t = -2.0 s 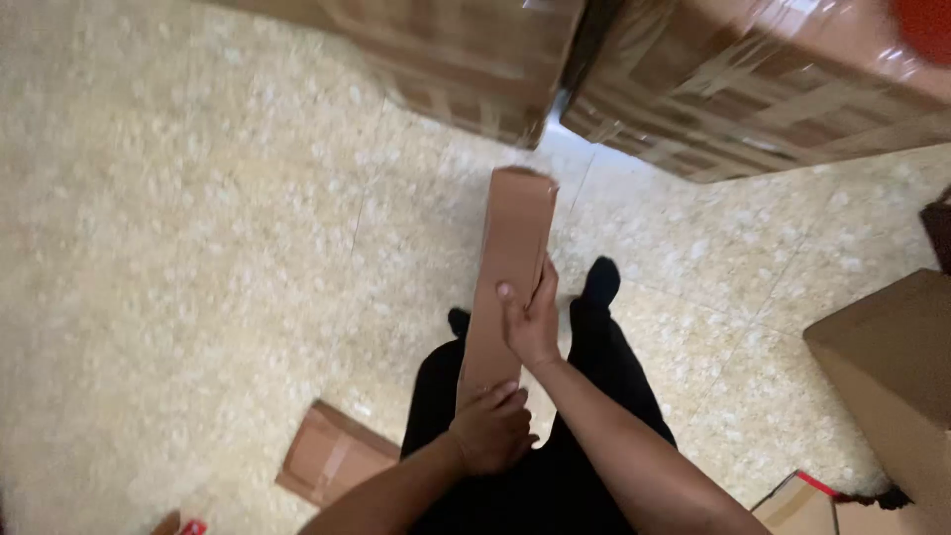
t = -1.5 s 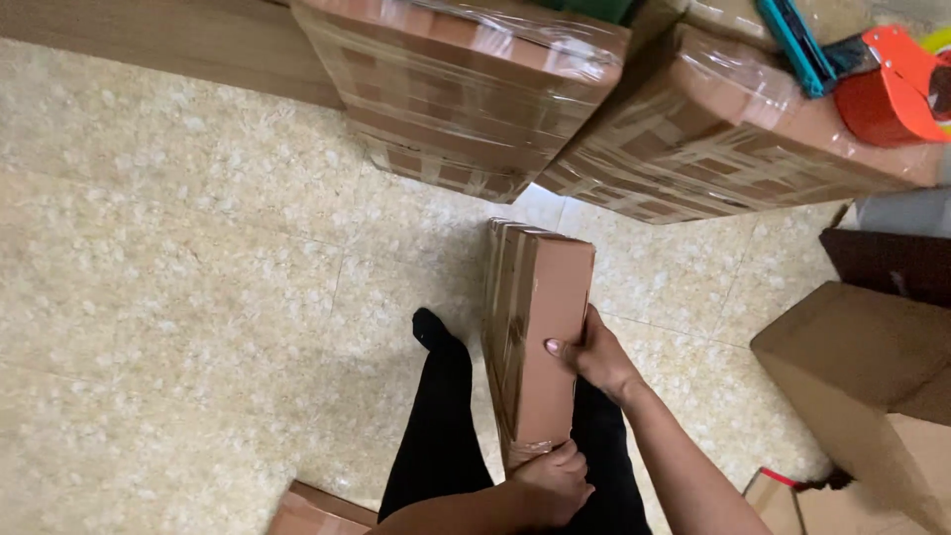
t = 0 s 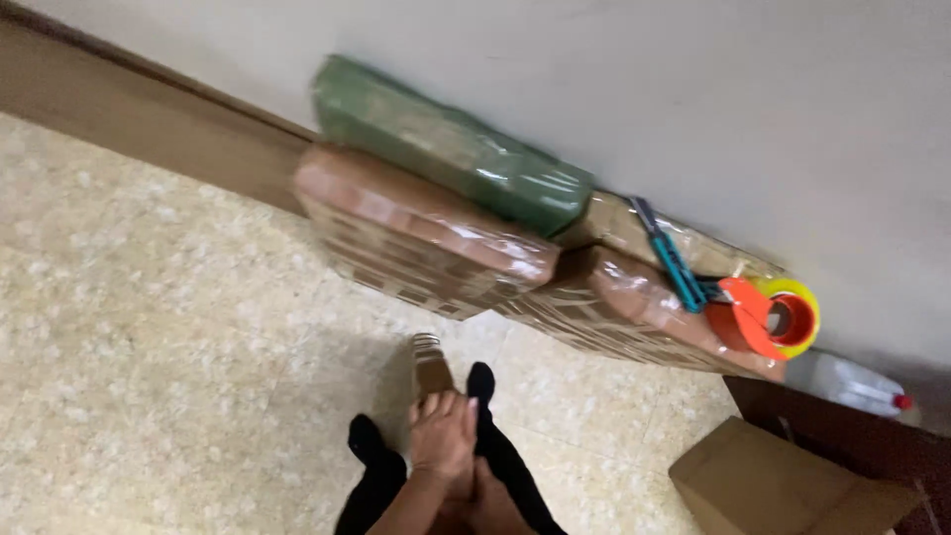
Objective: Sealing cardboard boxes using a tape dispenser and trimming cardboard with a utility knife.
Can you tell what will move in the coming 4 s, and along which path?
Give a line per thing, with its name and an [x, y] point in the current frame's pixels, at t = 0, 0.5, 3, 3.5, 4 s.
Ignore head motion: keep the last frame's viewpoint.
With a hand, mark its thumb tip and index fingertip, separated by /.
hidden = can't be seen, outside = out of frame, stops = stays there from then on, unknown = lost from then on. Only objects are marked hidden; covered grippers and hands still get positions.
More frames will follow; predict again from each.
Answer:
flat taped cardboard box: [435, 409] [454, 438] [475, 434] [437, 433] [439, 450]
orange tape dispenser with yellow roll: [762, 317] [762, 317] hidden [581, 497] [591, 460]
left hand: [470, 404]/[461, 403] [478, 403]/[468, 402] [403, 367]/[384, 362] [473, 408]/[455, 426] [463, 427]/[459, 430]
right hand: [443, 498]/[466, 455] [685, 367]/[716, 345] unknown

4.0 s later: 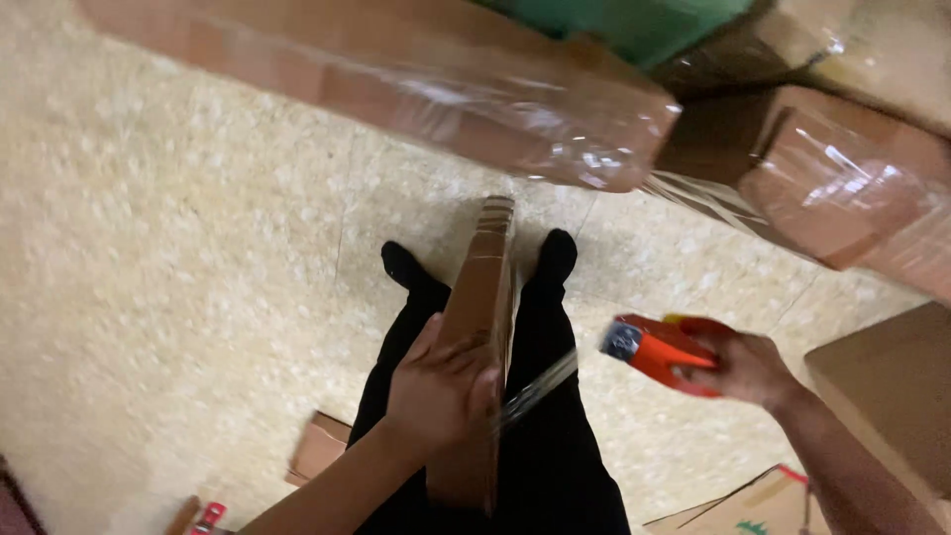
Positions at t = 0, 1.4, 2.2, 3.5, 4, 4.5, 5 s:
flat taped cardboard box: [475, 349] [518, 334] [525, 336] [533, 301] [524, 290] [515, 345] [522, 423]
orange tape dispenser with yellow roll: [669, 352] [670, 425] [677, 468] hidden hidden [657, 501] [663, 442]
left hand: [492, 363]/[490, 356] [587, 448]/[578, 410] [563, 437]/[550, 432] [409, 289]/[412, 291] [457, 258]/[444, 247] [575, 434]/[558, 404] [551, 509]/[541, 494]
right hand: [673, 372]/[675, 322] [684, 440]/[689, 417] [703, 499]/[702, 478] unknown

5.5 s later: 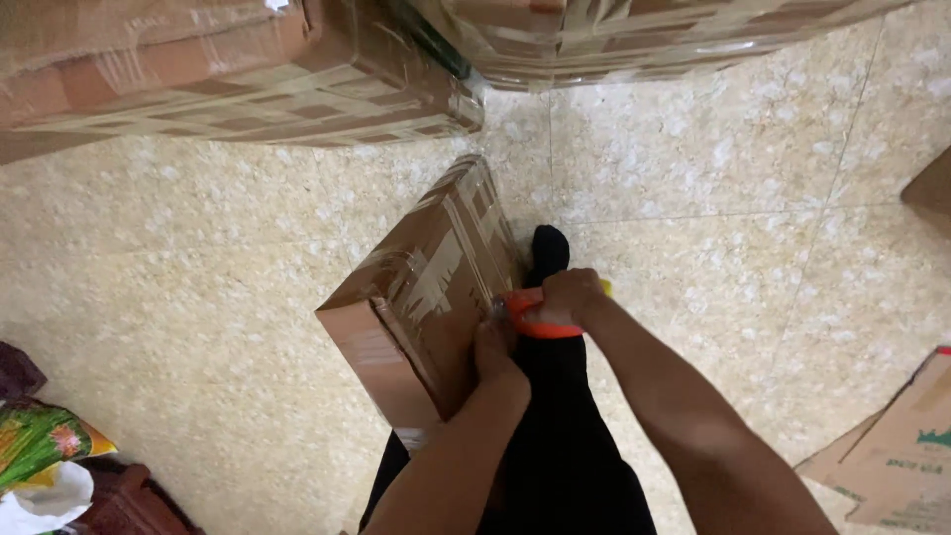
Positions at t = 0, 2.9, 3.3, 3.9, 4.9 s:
flat taped cardboard box: [431, 297] [429, 162] [354, 219] [369, 266] [399, 250]
orange tape dispenser with yellow roll: [547, 311] hidden [497, 391] [512, 381] [535, 309]
left hand: [489, 319]/[511, 319] [377, 241]/[369, 240] [333, 331]/[356, 307] [409, 356]/[406, 343] [510, 384]/[505, 380]

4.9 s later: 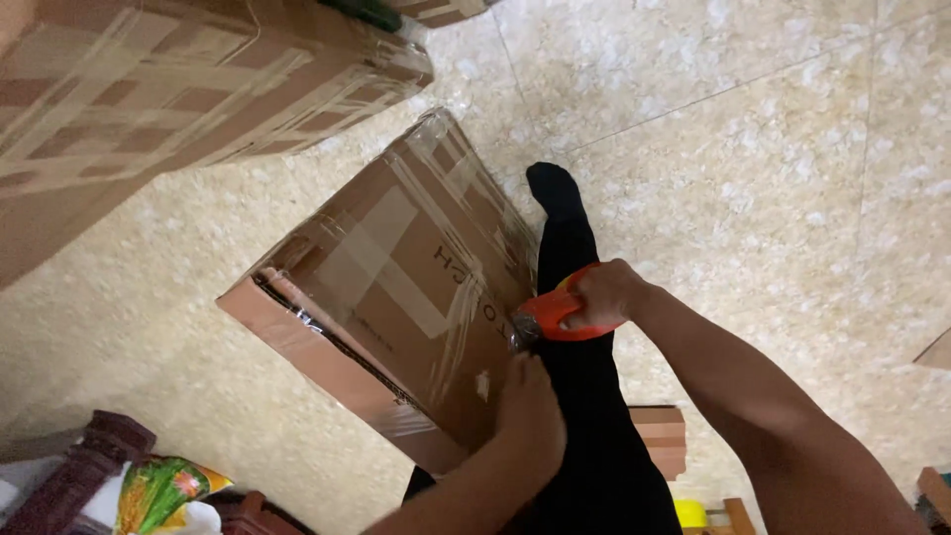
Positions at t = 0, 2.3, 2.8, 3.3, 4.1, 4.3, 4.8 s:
flat taped cardboard box: [401, 290] [511, 83] [363, 210] [394, 223] [336, 294] [340, 286] [347, 262]
orange tape dispenser with yellow roll: [565, 312] hidden [500, 423] [466, 413] [525, 345] [526, 343] [553, 337]
left hand: [544, 400]/[541, 393] [428, 250]/[432, 245] [330, 398]/[346, 374] [410, 362]/[404, 353] [398, 483]/[388, 468] [417, 469]/[408, 456] [481, 397]/[491, 361]

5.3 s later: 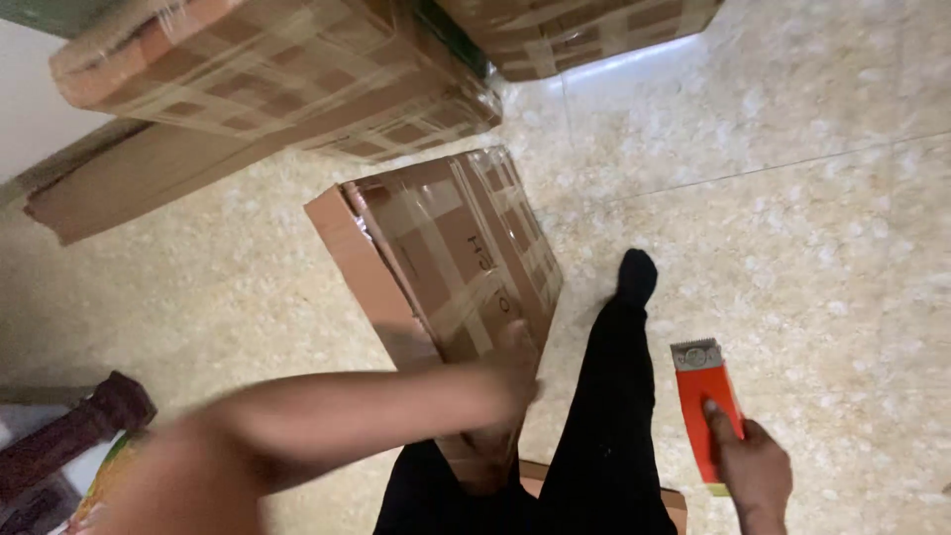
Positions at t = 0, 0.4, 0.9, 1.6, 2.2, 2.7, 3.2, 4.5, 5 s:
flat taped cardboard box: [446, 290] [434, 248] [437, 283] [463, 250] [463, 250] [463, 250] [466, 257] [355, 291] [338, 280]
orange tape dispenser with yellow roll: [709, 413] [660, 374] [664, 338] [521, 349] [353, 379] [383, 357] [410, 338] [520, 333] [516, 314]
left hand: [476, 393]/[504, 369] [403, 348]/[437, 319] [454, 331]/[443, 300] [343, 366]/[368, 349] [264, 357]/[266, 353] [364, 281]/[364, 279] [374, 253]/[398, 249] [228, 331]/[254, 333] [410, 254]/[425, 266]
right hand: [703, 398]/[718, 424] [662, 386]/[692, 380] [684, 362]/[704, 375] [553, 388]/[556, 340] [348, 408]/[366, 365] unknown

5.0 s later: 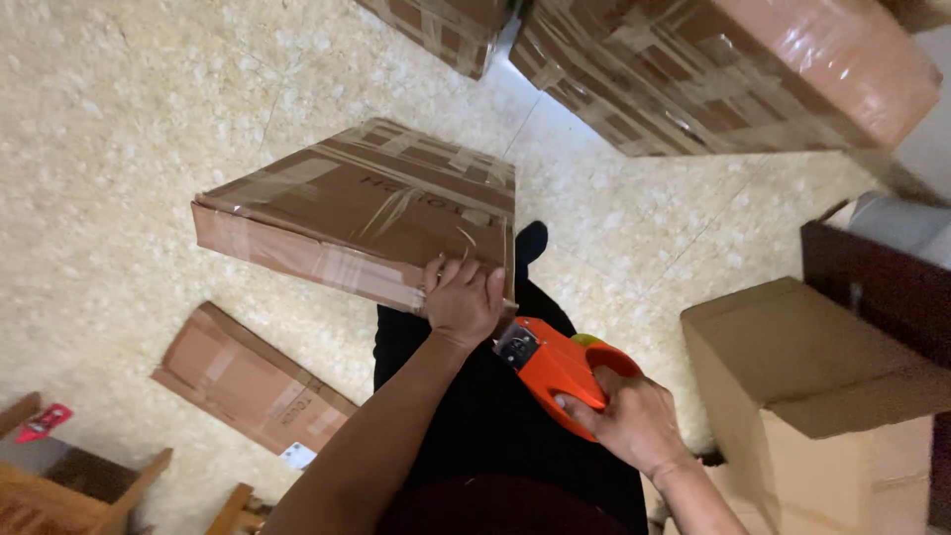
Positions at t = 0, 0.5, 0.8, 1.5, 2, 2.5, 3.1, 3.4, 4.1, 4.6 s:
flat taped cardboard box: [379, 215] [398, 215] [406, 226] [402, 244] [409, 258] [402, 236] [402, 236] [398, 219] [339, 115] [414, 131]
orange tape dispenser with yellow roll: [562, 372] [567, 338] [575, 297] [571, 276] [612, 287] [557, 331] [487, 200] [499, 210] [489, 209] [596, 276]
left hand: [499, 270]/[489, 277] [489, 276]/[481, 280] [484, 292]/[479, 289] [523, 332]/[533, 304] [549, 284]/[545, 284] [512, 259]/[515, 269] [305, 208]/[292, 225] [361, 246]/[373, 253] [337, 183]/[318, 196] [344, 191]/[316, 204]
right hand: [561, 404]/[590, 379] [575, 363]/[587, 326] [581, 317]/[589, 289] [568, 296]/[584, 275] [617, 282]/[628, 288] [574, 343]/[574, 325] [482, 175]/[498, 199] [494, 186]/[505, 215] [482, 181]/[493, 210] [588, 253]/[597, 282]

